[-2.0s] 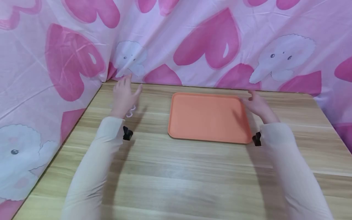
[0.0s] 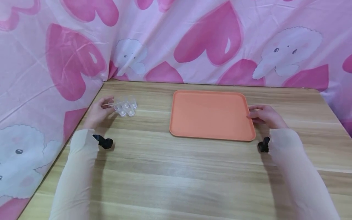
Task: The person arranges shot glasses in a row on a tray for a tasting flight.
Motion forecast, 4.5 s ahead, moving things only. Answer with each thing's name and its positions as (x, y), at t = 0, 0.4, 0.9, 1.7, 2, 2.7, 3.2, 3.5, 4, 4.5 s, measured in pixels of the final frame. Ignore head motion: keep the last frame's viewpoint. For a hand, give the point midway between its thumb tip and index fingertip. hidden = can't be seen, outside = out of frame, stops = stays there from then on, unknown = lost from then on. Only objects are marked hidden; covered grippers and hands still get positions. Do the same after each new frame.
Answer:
orange plastic tray: (212, 115) (212, 115) (212, 115) (209, 115) (207, 115) (198, 113) stops
clear shot glass: (117, 105) (109, 107) (108, 95) (159, 89) (181, 95) (211, 107) (223, 111) (226, 111) stops
left hand: (113, 101) (107, 100) (108, 91) (163, 86) (185, 92) (216, 103) (227, 108) (230, 109) (231, 109) (225, 104)
right hand: (249, 112) (249, 112) (249, 112) (246, 111) (244, 111) (236, 110) stops

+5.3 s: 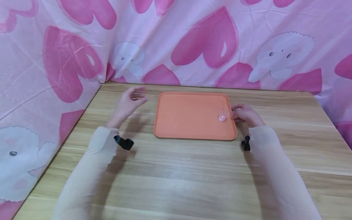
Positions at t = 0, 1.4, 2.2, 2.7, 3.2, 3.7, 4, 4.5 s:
clear shot glass: hidden (119, 113) (114, 113) (117, 95) (158, 96) (192, 109) (202, 113) (211, 113)
left hand: (147, 92) (114, 108) (110, 107) (114, 89) (159, 91) (195, 107) (206, 111) (214, 110)

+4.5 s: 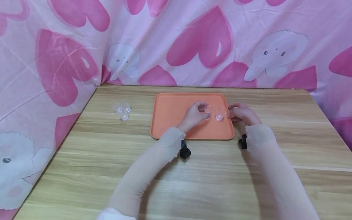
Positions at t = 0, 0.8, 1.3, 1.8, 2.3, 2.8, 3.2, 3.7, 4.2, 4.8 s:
left hand: (211, 110) (215, 110) (211, 108) (175, 100) (123, 96) (113, 107) (118, 109) (121, 110) (121, 112) (125, 105)

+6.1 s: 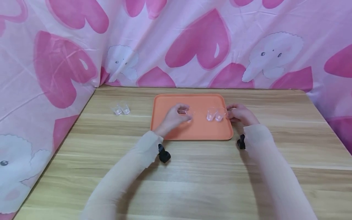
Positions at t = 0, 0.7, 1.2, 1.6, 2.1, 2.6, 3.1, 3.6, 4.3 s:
clear shot glass: (189, 115) (199, 114) (201, 115) stops
left hand: (192, 112) (201, 110) (204, 111) (205, 112) (202, 110) (179, 104) (144, 99) (109, 96) (110, 106)

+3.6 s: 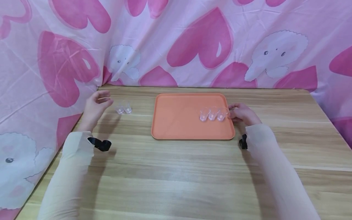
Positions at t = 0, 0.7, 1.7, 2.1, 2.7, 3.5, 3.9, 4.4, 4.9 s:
clear shot glass: (119, 109) (119, 109) (119, 108) (116, 109) (110, 98) (149, 99) (168, 107) (184, 111) (191, 114)
left hand: (111, 95) (112, 105) (115, 105) (112, 105) (107, 93) (148, 94) (169, 101) (185, 108) (193, 112)

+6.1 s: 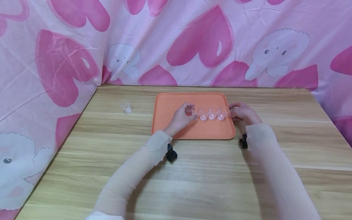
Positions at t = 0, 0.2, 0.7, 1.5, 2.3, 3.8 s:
clear shot glass: (127, 108) (127, 108) (127, 108) (127, 108) (127, 108) (134, 101)
left hand: (197, 111) (196, 109) (171, 103) (122, 97) (123, 103) (132, 96)

